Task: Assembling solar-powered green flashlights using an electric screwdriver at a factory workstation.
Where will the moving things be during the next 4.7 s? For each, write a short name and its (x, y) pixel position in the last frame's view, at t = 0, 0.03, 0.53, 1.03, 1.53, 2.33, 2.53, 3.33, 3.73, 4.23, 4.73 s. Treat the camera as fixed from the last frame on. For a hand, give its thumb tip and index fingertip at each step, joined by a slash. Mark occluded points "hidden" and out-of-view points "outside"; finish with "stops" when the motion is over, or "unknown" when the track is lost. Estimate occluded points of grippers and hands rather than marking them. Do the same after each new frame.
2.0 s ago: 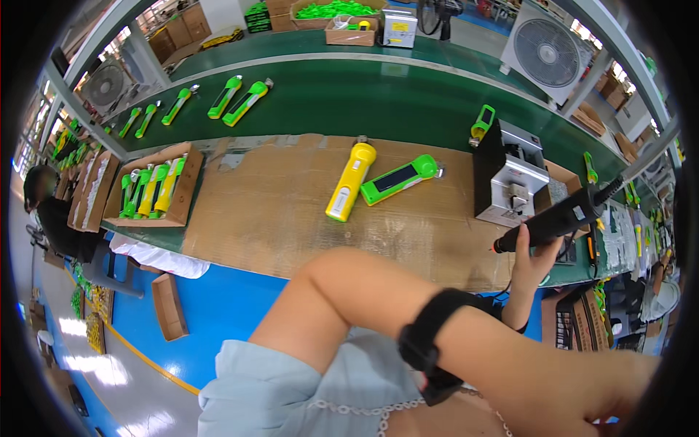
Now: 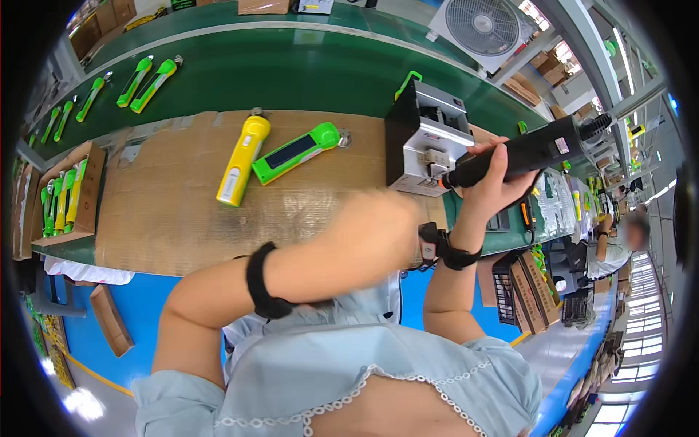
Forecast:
black electric screwdriver: (516, 156) (516, 156) (508, 137) (494, 179) (470, 196) (466, 219) (465, 218) (467, 210) (521, 153) (494, 153) (472, 180)
green and yellow solar flashlight: (296, 152) (296, 152) (307, 150) (297, 221) (315, 244) (329, 229) stops
left hand: (421, 264)/(421, 251) (386, 227)/(385, 213) (296, 169)/(292, 146) (275, 243)/(282, 209) (301, 258)/(313, 218) (336, 246)/(323, 214) (336, 246)/(324, 214) (331, 246)/(321, 215) (355, 243)/(354, 214) (367, 240)/(368, 217) (368, 242)/(369, 217)
right hand: (498, 145)/(524, 140) (499, 144)/(522, 140) (485, 129)/(505, 122) (463, 185)/(490, 139) (440, 192)/(472, 145) (435, 221)/(465, 175) (431, 221)/(463, 175) (409, 217)/(447, 176) (498, 137)/(520, 129) (471, 140)/(492, 127) (429, 180)/(453, 151)

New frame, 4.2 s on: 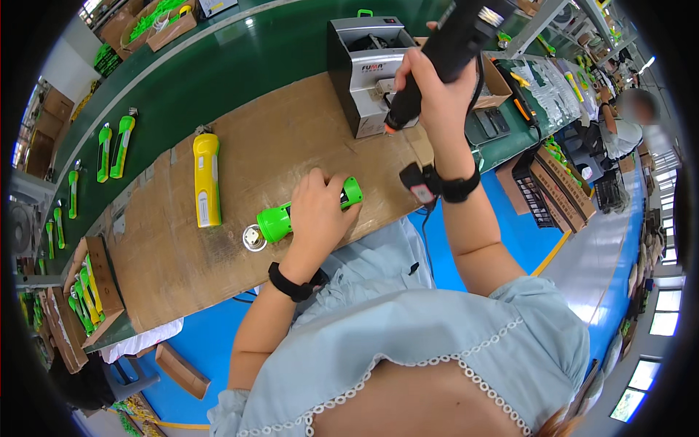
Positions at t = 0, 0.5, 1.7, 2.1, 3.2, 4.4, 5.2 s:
black electric screwdriver: (442, 57) (423, 98) (419, 104) (395, 101) (434, 28) (339, 152) (347, 165)
green and yellow solar flashlight: (309, 210) (311, 210) (315, 219) (312, 210) (309, 207) (293, 211) (302, 213)
left hand: (355, 202)/(346, 179) (357, 203)/(346, 179) (362, 211)/(354, 187) (357, 204)/(344, 182) (353, 203)/(342, 179) (307, 222)/(288, 199) (302, 228)/(289, 201)
right hand: (407, 54)/(428, 30) (371, 120)/(389, 76) (370, 125)/(383, 80) (347, 129)/(360, 92) (399, 29)/(424, 19) (289, 187)/(290, 163) (295, 202)/(311, 141)

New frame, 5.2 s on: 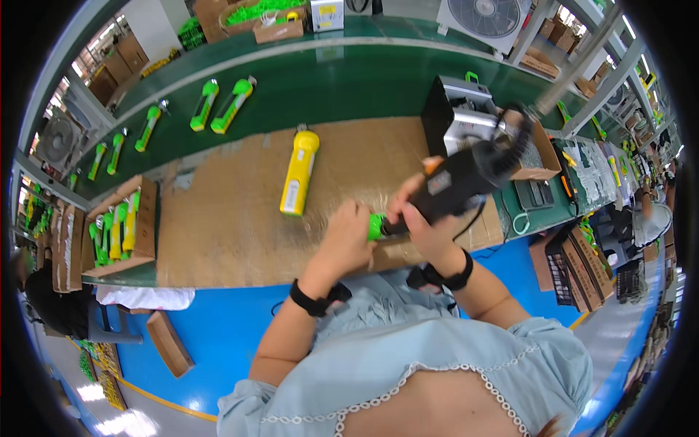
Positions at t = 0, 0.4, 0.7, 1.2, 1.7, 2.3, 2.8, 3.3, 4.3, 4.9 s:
black electric screwdriver: (450, 188) (551, 126) (533, 113) (516, 129) (535, 123) (503, 155) (435, 147) (413, 144) (546, 188) (541, 125)
green and yellow solar flashlight: (377, 227) (398, 223) (405, 224) (403, 223) (403, 222) (397, 224) (386, 226) (383, 220) (401, 85) (401, 85)
green and yellow solar flashlight: (299, 172) (299, 172) (299, 172) (299, 172) (299, 172) (299, 172) (299, 172) (299, 172) (299, 172) (344, 204)
left hand: (371, 240)/(369, 213) (368, 241)/(369, 214) (362, 245)/(367, 213) (360, 243)/(365, 213) (374, 241)/(371, 211) (377, 241)/(372, 213) (378, 242)/(371, 211) (370, 237)/(371, 200) (369, 117)/(349, 101) (337, 211)/(331, 188)
right hand: (403, 205)/(426, 163) (524, 115)/(541, 108) (509, 105)/(525, 101) (481, 129)/(503, 111) (511, 112)/(531, 110) (460, 161)/(477, 124) (387, 174)/(407, 136) (366, 179)/(388, 125) (519, 188)/(535, 175) (518, 120)/(531, 112)

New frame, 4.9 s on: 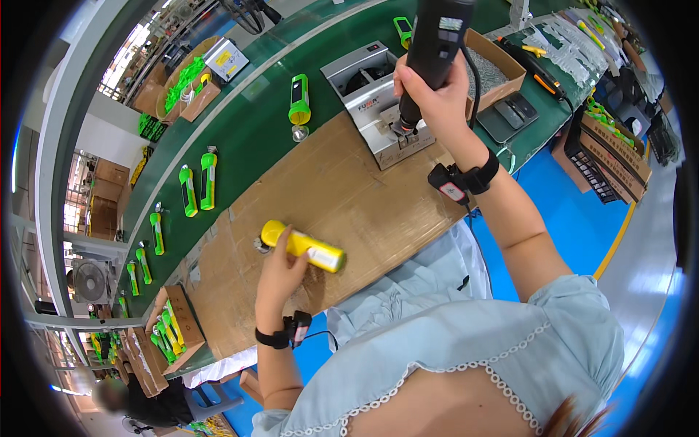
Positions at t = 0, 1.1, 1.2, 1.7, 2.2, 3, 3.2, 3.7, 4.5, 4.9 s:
black electric screwdriver: (431, 55) (379, 149) (374, 152) (366, 157) (435, 65) (390, 128) (370, 134) (375, 139) (368, 149) (365, 150)
green and yellow solar flashlight: (303, 246) (323, 233) (323, 233) (323, 234) (325, 236) (337, 242) (337, 243) (337, 247) (336, 253) (336, 244)
left hand: (303, 253)/(291, 232) (323, 205)/(320, 214) (323, 205)/(320, 213) (325, 203)/(322, 212) (333, 204)/(326, 215) (341, 207)/(337, 217) (341, 208)/(337, 218) (344, 213)/(340, 222) (346, 223)/(342, 231) (341, 210)/(339, 220)
right hand: (395, 73)/(411, 47) (342, 184)/(345, 135) (339, 186)/(342, 135) (334, 191)/(332, 149) (393, 73)/(409, 23) (350, 154)/(354, 108) (336, 170)/(348, 136) (344, 172)/(345, 125) (340, 183)/(336, 138) (336, 185)/(336, 146)

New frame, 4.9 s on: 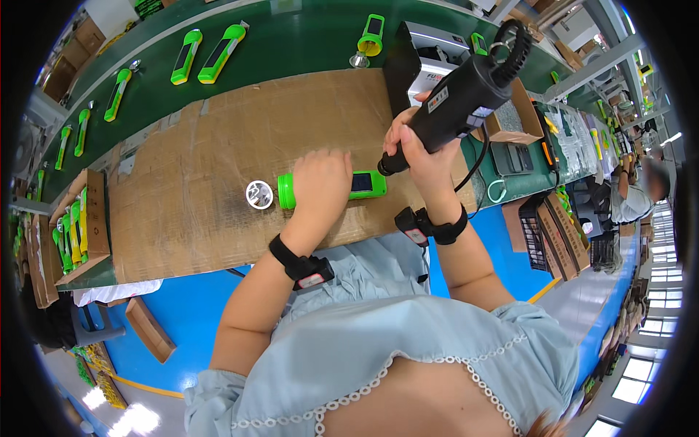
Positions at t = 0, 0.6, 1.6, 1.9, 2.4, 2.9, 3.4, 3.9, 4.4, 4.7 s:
black electric screwdriver: (448, 113) (549, 120) (473, 144) (423, 142) (414, 139) (387, 124) (542, 99) (513, 67) (432, 107) (400, 98)
left hand: (346, 155)/(337, 165) (347, 155)/(336, 164) (327, 200)/(316, 170) (327, 199)/(316, 170) (329, 199)/(316, 168) (317, 200)/(314, 167) (310, 206)/(310, 170) (293, 209)/(305, 171) (297, 208)/(308, 172) (301, 210)/(308, 170)
right hand: (397, 125)/(418, 92) (521, 106)/(547, 75) (438, 144)/(454, 90) (373, 153)/(388, 103) (355, 151)/(379, 101) (318, 154)/(343, 104) (521, 77)/(552, 71) (484, 62)/(502, 50) (368, 119)/(399, 71) (332, 120)/(361, 73)

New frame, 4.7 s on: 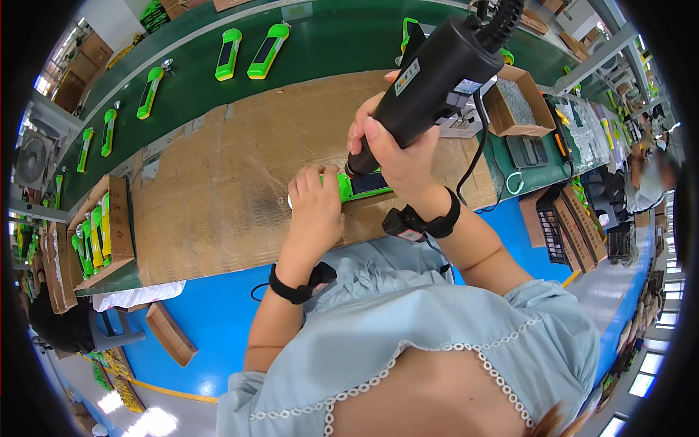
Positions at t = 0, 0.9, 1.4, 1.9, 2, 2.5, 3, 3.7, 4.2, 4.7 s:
black electric screwdriver: (424, 96) (388, 88) (478, 92) (458, 97) (451, 104) (447, 102) (457, 86) (534, 77) (514, 62) (530, 139)
green and yellow solar flashlight: (352, 187) (356, 181) (358, 174) (341, 57) (345, 45) (354, 44) stops
green and yellow solar flashlight: (268, 50) (268, 50) (268, 50) (268, 50) (268, 50) (261, 47) (278, 153) (362, 181) (394, 185) (394, 182)
green and yellow solar flashlight: (227, 55) (227, 55) (227, 55) (227, 55) (227, 55) (235, 49) (236, 155) (249, 172) stops
left hand: (330, 207)/(336, 169) (331, 200)/(336, 162) (335, 203)/(330, 170) (355, 80)/(326, 69) (358, 59)/(327, 53) (268, 67)/(242, 69) (290, 188)/(255, 185) (367, 235)/(355, 185) (405, 201)/(397, 172) (411, 193)/(410, 166)
right hand: (364, 118)/(387, 75) (344, 117)/(353, 80) (448, 97)/(458, 39) (405, 109)/(437, 75) (403, 117)/(437, 79) (400, 114)/(432, 79) (417, 94)/(452, 68) (507, 69)/(531, 66) (489, 57)/(513, 51) (484, 140)/(508, 122)

